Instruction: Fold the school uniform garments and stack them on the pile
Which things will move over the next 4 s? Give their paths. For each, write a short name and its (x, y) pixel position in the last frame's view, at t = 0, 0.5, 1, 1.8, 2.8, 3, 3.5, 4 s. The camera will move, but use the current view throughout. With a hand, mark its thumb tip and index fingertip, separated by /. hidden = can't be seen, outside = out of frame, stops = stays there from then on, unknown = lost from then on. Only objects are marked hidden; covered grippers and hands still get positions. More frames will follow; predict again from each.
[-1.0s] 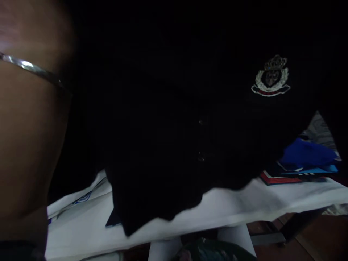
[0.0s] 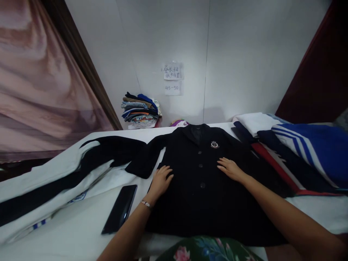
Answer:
black school blazer with crest: (200, 178) (200, 178) (199, 181) (199, 183) (197, 186) (195, 186) (195, 186) (186, 181)
left hand: (171, 176)/(172, 170) (159, 184)/(153, 179) (157, 189)/(148, 186) (158, 189)/(150, 187) (206, 165)/(214, 169) (190, 164)/(205, 168) (203, 134)/(201, 129) (176, 93)/(176, 91)
right hand: (220, 167)/(217, 163) (256, 189)/(254, 176) (269, 199)/(262, 191) (266, 200)/(266, 183) (232, 176)/(222, 164) (252, 194)/(243, 185) (268, 202)/(261, 187) (214, 218)/(206, 204)

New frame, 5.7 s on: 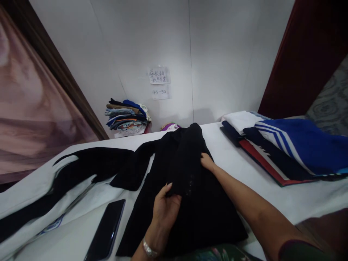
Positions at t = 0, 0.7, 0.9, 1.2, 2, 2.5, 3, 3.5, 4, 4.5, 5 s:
black school blazer with crest: (184, 188) (184, 189) (184, 185) (184, 185) (184, 185) (184, 185) (184, 185) (184, 185) (180, 183) (181, 180) (183, 186)
left hand: (173, 184)/(172, 181) (190, 202)/(186, 187) (193, 192)/(191, 178) (213, 196)/(210, 178) (212, 199)/(210, 177) (213, 198)/(209, 178) (211, 194)/(208, 178) stops

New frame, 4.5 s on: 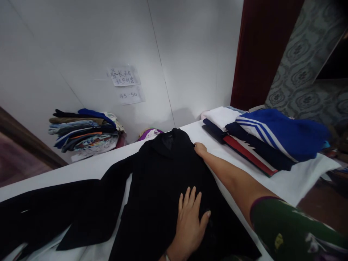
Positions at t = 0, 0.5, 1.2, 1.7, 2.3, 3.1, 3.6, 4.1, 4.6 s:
black school blazer with crest: (171, 194) (175, 208) (175, 208) (175, 208) (181, 207) (183, 211) (183, 214) (183, 227) (183, 227)
left hand: (206, 211)/(202, 192) (207, 212)/(202, 192) (213, 215)/(205, 195) (133, 185)/(130, 179) (105, 211)/(91, 217) unknown
right hand: (192, 148)/(193, 146) (181, 147)/(181, 139) (190, 179)/(188, 169) (198, 199)/(192, 187) (197, 198)/(192, 186) (190, 191)/(185, 182) (189, 204)/(184, 185) (185, 231)/(181, 192) (181, 110)/(171, 122)

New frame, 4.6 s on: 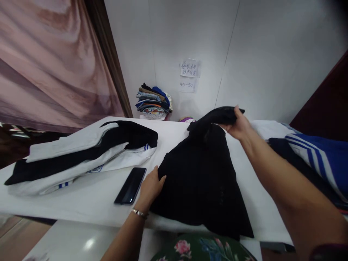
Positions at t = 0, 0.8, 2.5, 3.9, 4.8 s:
black school blazer with crest: (200, 180) (213, 176) (210, 162) (212, 174) (212, 174)
left hand: (163, 175)/(156, 166) (223, 187)/(220, 188) (207, 129)/(205, 129) (204, 179)/(205, 168) (199, 224)/(205, 196)
right hand: (236, 103)/(223, 110) (266, 89)/(256, 101) (195, 190)/(197, 195) (197, 197)/(196, 197) (228, 209)/(226, 195)

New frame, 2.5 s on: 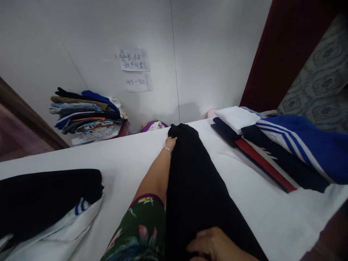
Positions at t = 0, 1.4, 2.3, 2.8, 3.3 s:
black school blazer with crest: (195, 185) (205, 220) (205, 220) (204, 218) (207, 215)
left hand: (177, 136)/(175, 135) (195, 226)/(191, 201) outside outside outside
right hand: outside outside outside/(230, 237) (237, 260)/(227, 241) (255, 248)/(243, 225)

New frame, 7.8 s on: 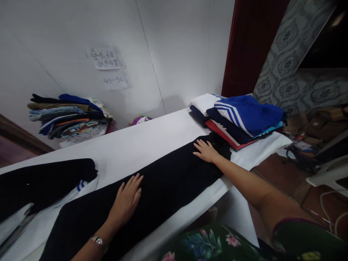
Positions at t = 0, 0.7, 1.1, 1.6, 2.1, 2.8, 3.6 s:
black school blazer with crest: (158, 190) (158, 190) (158, 190) (142, 216) (156, 204) (169, 183) (149, 209)
left hand: (138, 189)/(142, 176) (142, 191)/(145, 178) (121, 216)/(123, 203) (63, 253)/(56, 246) (55, 230)/(55, 229) (90, 192)/(91, 189) (67, 254)/(65, 259)
right hand: (193, 153)/(194, 144) (161, 186)/(159, 174) (164, 186)/(161, 174) (153, 204)/(143, 187) (141, 203)/(134, 193) (167, 156)/(171, 154) (158, 205)/(148, 193)

